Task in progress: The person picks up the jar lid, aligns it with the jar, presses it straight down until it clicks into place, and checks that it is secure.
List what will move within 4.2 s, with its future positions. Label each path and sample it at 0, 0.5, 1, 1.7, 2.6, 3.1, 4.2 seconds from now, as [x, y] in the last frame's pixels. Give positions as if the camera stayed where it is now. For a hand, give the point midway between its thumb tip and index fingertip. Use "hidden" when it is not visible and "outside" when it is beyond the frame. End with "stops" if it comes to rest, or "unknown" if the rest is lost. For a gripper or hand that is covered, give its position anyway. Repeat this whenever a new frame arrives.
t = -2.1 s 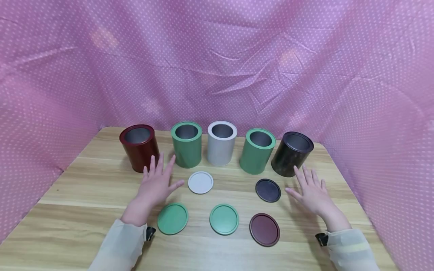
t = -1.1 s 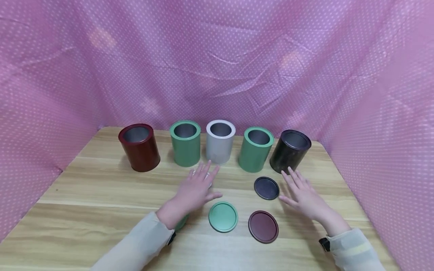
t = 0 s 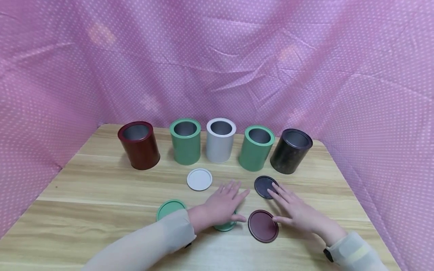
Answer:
dark red round lid: [263, 226] [263, 226] [263, 226] [266, 228] [266, 228] [264, 225] [246, 203]
left hand: [245, 204] [253, 218] [255, 222] [255, 224] [254, 226] [253, 224] [236, 201]
right hand: [266, 204] [267, 218] [266, 224] [268, 226] [269, 226] [267, 223] [249, 201]

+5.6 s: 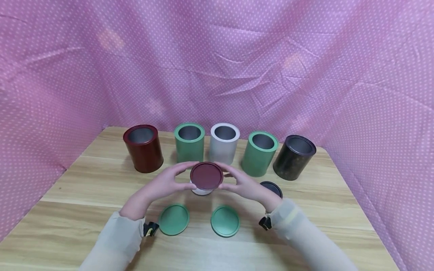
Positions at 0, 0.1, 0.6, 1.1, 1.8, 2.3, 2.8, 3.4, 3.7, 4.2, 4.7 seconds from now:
dark red round lid: [207, 176] [204, 174] [187, 164] [175, 154] [160, 139] [154, 136] [145, 130] [138, 128] [137, 128] [139, 131] [140, 133]
left hand: [196, 174] [193, 173] [174, 164] [162, 154] [148, 141] [142, 138] [132, 131] [124, 129] [124, 129] [126, 130] [129, 133]
right hand: [212, 174] [209, 173] [192, 162] [180, 152] [166, 138] [160, 134] [151, 129] [143, 127] [143, 126] [145, 129] [147, 131]

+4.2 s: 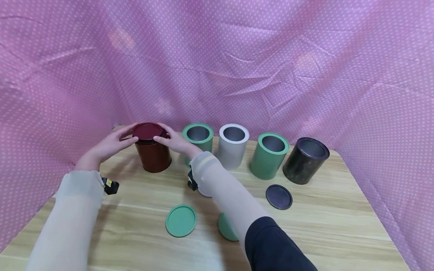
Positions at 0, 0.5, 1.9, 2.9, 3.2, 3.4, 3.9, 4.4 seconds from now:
left hand: [135, 130] [138, 134] [137, 134] [138, 134] [138, 134] [136, 133] [141, 139] [150, 153]
right hand: [154, 130] [155, 132] [155, 132] [154, 133] [155, 134] [154, 136] [158, 141] [165, 157]

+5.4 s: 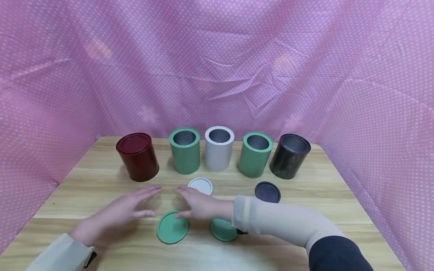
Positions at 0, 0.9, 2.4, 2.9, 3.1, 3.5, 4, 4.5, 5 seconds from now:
green round lid: [172, 227] [172, 227] [173, 227] [173, 227] [173, 227] [173, 226] [173, 224] [173, 219] [174, 217]
left hand: [156, 200] [162, 217] [164, 223] [164, 222] [165, 223] [165, 222] [165, 220] [165, 216] [165, 214]
right hand: [172, 201] [177, 216] [181, 223] [180, 223] [180, 223] [180, 223] [180, 221] [180, 217] [180, 214]

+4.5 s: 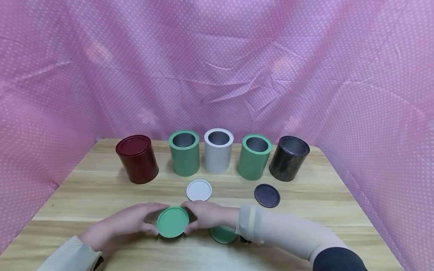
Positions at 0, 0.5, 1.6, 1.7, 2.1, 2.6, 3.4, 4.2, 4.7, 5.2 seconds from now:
green round lid: [173, 222] [174, 219] [179, 201] [179, 200] [179, 186] [181, 182] [185, 168] [186, 152] [186, 142] [184, 138]
left hand: [164, 218] [164, 216] [168, 198] [168, 197] [168, 185] [171, 181] [174, 167] [174, 150] [174, 142] [173, 137]
right hand: [179, 220] [179, 217] [186, 197] [186, 195] [187, 182] [188, 179] [192, 164] [193, 149] [192, 140] [190, 137]

